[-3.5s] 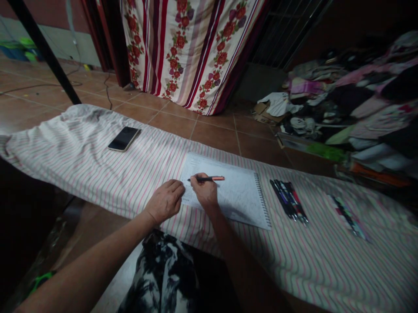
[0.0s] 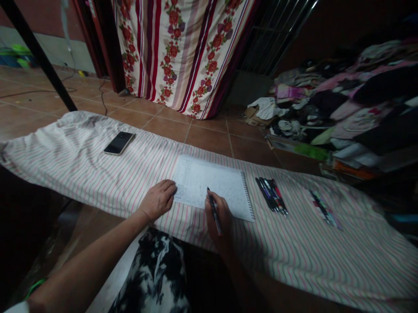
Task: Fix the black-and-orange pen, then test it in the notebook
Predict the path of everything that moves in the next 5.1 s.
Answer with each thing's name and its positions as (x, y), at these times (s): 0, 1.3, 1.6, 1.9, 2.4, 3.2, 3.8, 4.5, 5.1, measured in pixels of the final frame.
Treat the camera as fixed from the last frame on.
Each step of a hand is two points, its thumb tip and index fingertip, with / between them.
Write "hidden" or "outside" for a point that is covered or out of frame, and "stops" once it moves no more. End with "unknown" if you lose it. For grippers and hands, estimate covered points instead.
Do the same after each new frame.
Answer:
black-and-orange pen: (214, 211) outside hidden hidden hidden (314, 303) (312, 212) (291, 198) (284, 197)
right hand: (209, 203)/(208, 193) (218, 302)/(209, 282) unknown

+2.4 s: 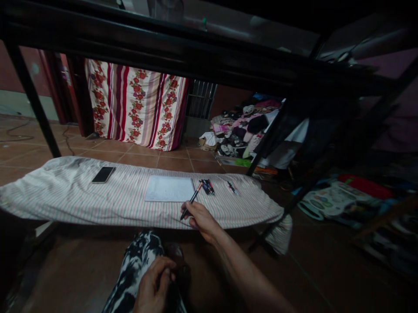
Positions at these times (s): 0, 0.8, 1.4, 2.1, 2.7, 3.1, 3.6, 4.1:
black-and-orange pen: (191, 201) (203, 207) (219, 187) (215, 185) (212, 186) (213, 186) (206, 182) (206, 182)
left hand: (171, 268)/(177, 270) (162, 233)/(168, 234) (158, 211)/(161, 212) (158, 217)/(160, 219) (156, 222)/(159, 223) (156, 219)/(160, 221) (150, 218)/(156, 220) (141, 220)/(148, 219)
right hand: (185, 201)/(183, 209) (198, 208)/(199, 211) (215, 194)/(217, 194) (215, 190)/(218, 189) (214, 189)/(215, 189) (214, 189)/(215, 189) (198, 186)/(196, 184) (167, 199)/(164, 197)

